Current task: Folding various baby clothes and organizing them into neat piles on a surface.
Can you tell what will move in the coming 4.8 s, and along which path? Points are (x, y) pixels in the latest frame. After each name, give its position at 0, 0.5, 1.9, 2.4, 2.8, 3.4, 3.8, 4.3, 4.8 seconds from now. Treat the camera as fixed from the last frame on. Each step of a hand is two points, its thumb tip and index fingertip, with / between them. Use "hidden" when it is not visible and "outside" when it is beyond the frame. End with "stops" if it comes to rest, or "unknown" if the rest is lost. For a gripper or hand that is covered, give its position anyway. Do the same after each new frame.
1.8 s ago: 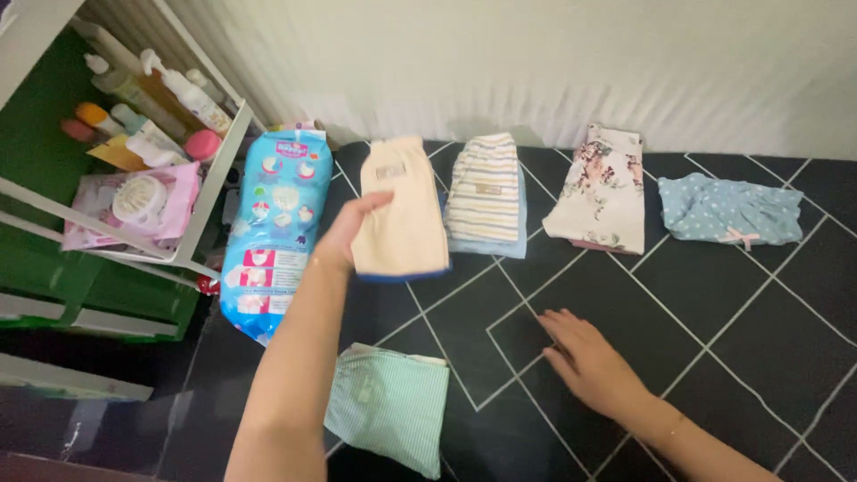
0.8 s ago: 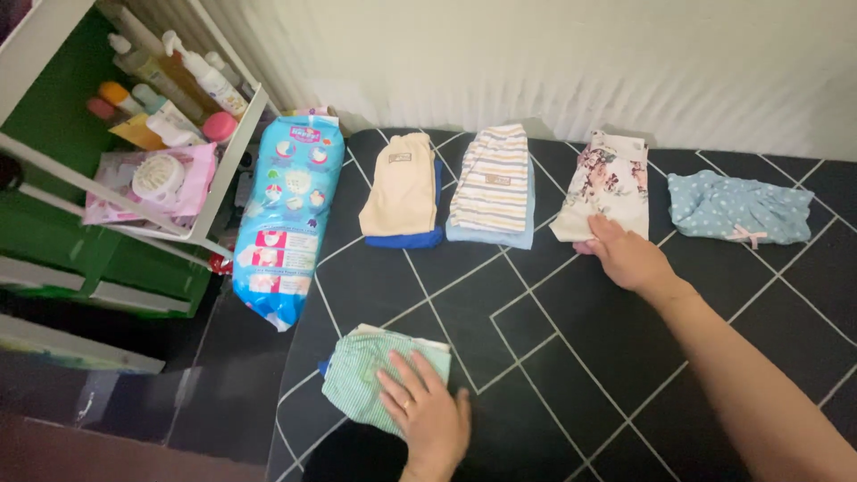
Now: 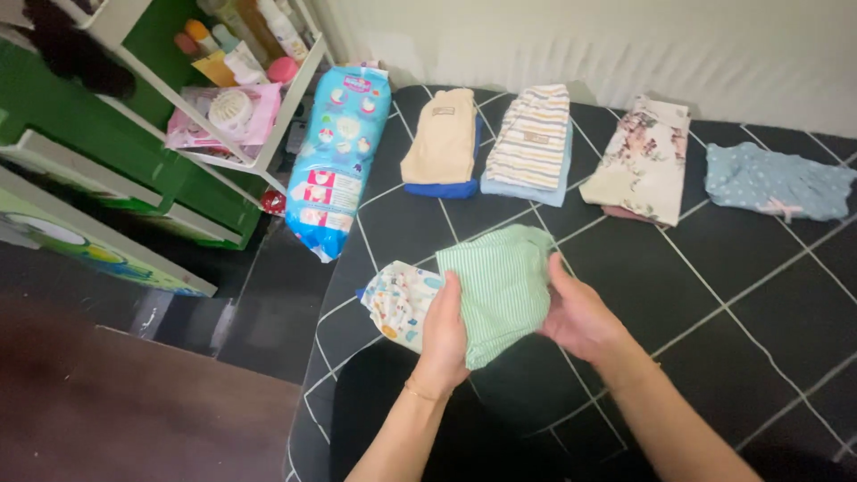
green striped baby pants: (498, 292) (568, 293) (443, 127) (446, 124) (446, 124) hidden hidden hidden hidden
white baby pants with blue and orange animal print: (400, 303) (400, 303) (400, 303) (432, 302) (414, 163) (408, 137) (426, 140) stops
left hand: (448, 276)/(485, 273) (533, 321)/(513, 295) (424, 149)/(404, 124) (418, 289)/(399, 264) (426, 156)/(434, 142) (452, 143)/(438, 101) (496, 261)/(480, 229) (537, 331)/(538, 295) (786, 376)/(787, 349)
right hand: (551, 258)/(523, 264) (603, 265)/(620, 246) (570, 321)/(565, 308) (520, 329)/(522, 304) (530, 331)/(528, 314) (524, 324)/(520, 310) (711, 383)/(707, 370) outside outside

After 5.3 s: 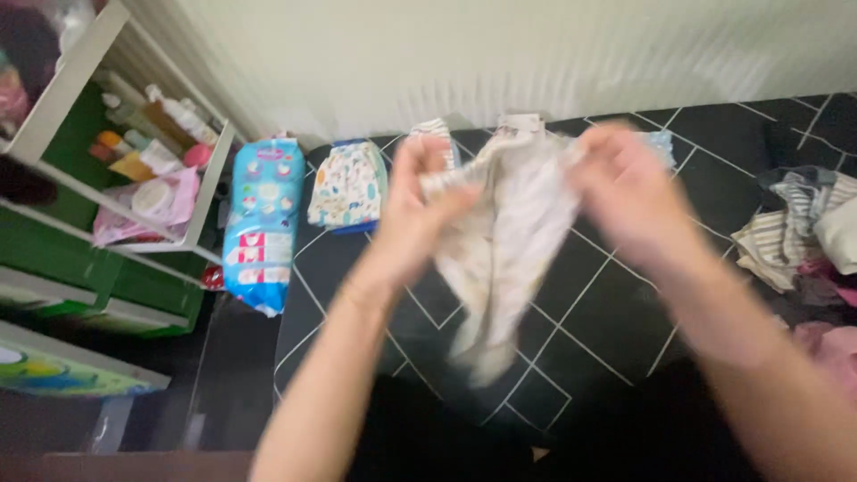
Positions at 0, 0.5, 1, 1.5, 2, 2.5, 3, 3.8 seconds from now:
white baby pants with brown and yellow print: (503, 234) (510, 141) (501, 186) (518, 115) (506, 137) (490, 322) (473, 290) (367, 176)
left hand: (464, 188)/(455, 154) (464, 77)/(454, 75) (436, 213)/(451, 213) (498, 156)/(471, 118) (456, 152)/(461, 140) (446, 344)/(463, 340) (456, 331)/(449, 330) (362, 156)/(361, 149)
right hand: (567, 177)/(570, 156) (572, 83)/(570, 46) (524, 104)/(530, 65) (557, 71)/(547, 33) (569, 88)/(567, 44) (536, 370)/(514, 332) (462, 322)/(460, 288) (495, 363)/(500, 325)

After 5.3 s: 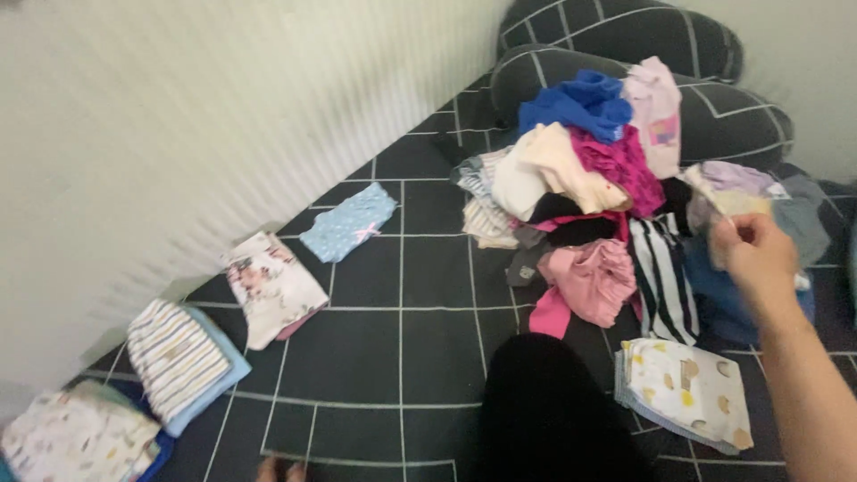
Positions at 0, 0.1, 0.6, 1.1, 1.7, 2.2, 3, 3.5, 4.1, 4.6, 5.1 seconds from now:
star-print baby pants with yellow cuffs: (730, 212) (652, 217) (373, 406) (330, 474) outside outside (136, 470) (294, 445) (263, 419) (307, 388) (303, 406)
left hand: (307, 446)/(286, 440) (347, 436)/(339, 425) (344, 432)/(344, 393) outside outside outside outside/(65, 440) (210, 441)/(156, 393) outside (218, 468)/(216, 471) (216, 476)/outside
right hand: (717, 222)/(721, 227) (673, 220)/(671, 226) (466, 381)/(464, 356) (371, 417)/(350, 402) (239, 318)/(214, 297) (239, 470)/outside (114, 428)/(121, 386) (251, 375)/(256, 360) (372, 350)/(372, 347) (355, 316)/(366, 295) outside/(265, 448)

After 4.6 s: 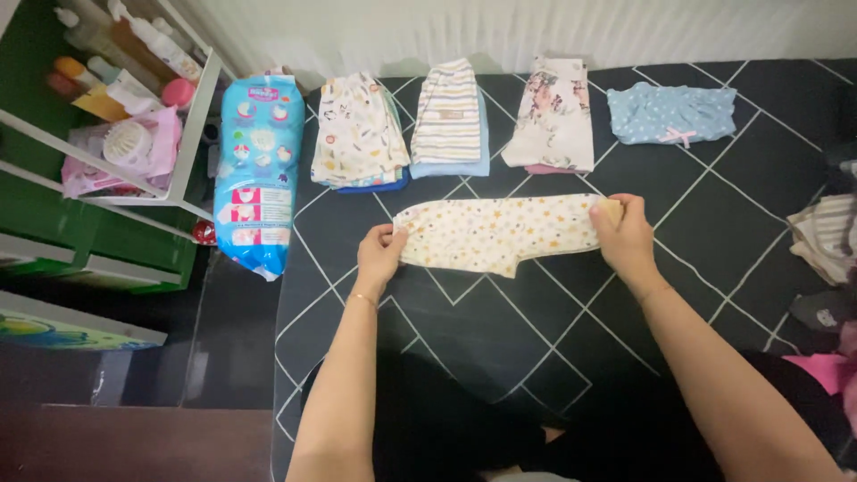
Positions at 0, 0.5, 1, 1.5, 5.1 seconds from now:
star-print baby pants with yellow cuffs: (502, 232) (500, 244) (545, 250) (445, 138) (380, 142)
left hand: (406, 229)/(398, 228) (415, 237)/(400, 234) (498, 245)/(474, 237) (422, 132)/(427, 119) unknown
right hand: (592, 211)/(614, 200) (445, 308)/(462, 250) (564, 241)/(552, 226) (556, 283)/(543, 280) outside

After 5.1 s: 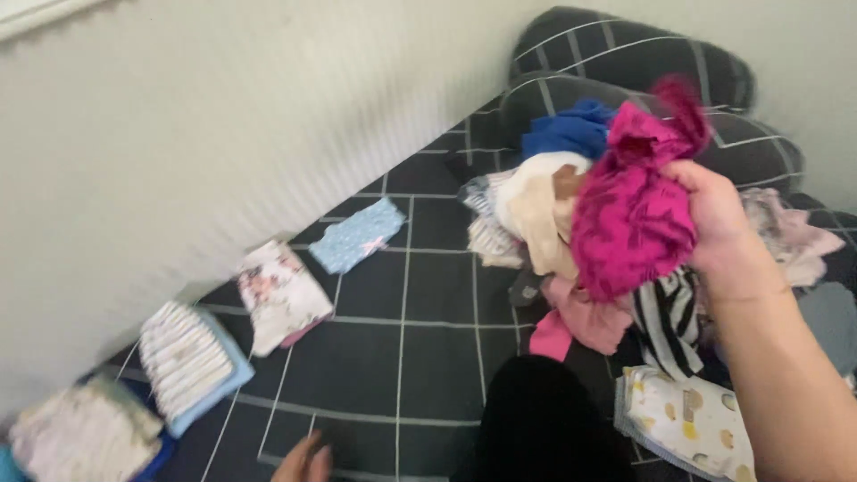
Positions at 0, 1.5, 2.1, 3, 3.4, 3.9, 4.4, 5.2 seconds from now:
magenta bow-print leggings: (636, 208) (225, 407) (327, 413) (313, 409) (313, 431) (337, 432) outside outside
right hand: (662, 167)/(627, 160) (351, 313)/(343, 308) (382, 319)/(378, 316) (350, 332)/(361, 310) (349, 432)/(322, 418) (328, 447)/(329, 417) (296, 426)/(287, 419) outside

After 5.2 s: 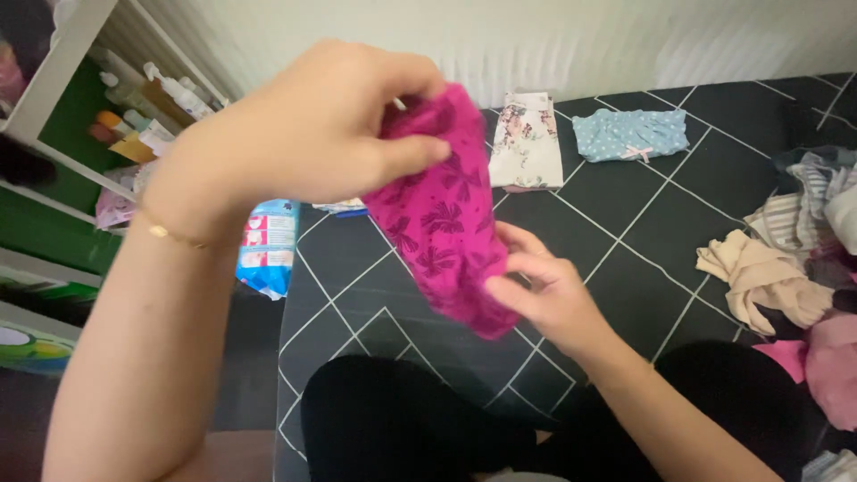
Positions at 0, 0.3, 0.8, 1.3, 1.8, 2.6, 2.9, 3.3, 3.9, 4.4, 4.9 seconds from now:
magenta bow-print leggings: (442, 214) (469, 189) (485, 249) (489, 282) (493, 280) (490, 271) (478, 274) (504, 260) (546, 266) (545, 158) (533, 140)
left hand: (437, 154)/(431, 117) (468, 132)/(460, 99) (398, 180)/(401, 182) (395, 279)/(375, 267) (491, 284)/(490, 257) (491, 289)/(493, 257) (421, 280)/(401, 254) (436, 244)/(424, 234) (533, 270)/(534, 243) (526, 177)/(518, 177) (504, 180)/(498, 173)
right hand: (492, 284)/(480, 271) (512, 261)/(504, 245) (578, 280)/(579, 272) (576, 270)/(595, 241) (575, 273)/(597, 272) (574, 234)/(592, 211) (520, 264)/(533, 237) (438, 276)/(445, 248) (584, 276)/(579, 278) (563, 128)/(560, 126) (501, 145)/(509, 118)

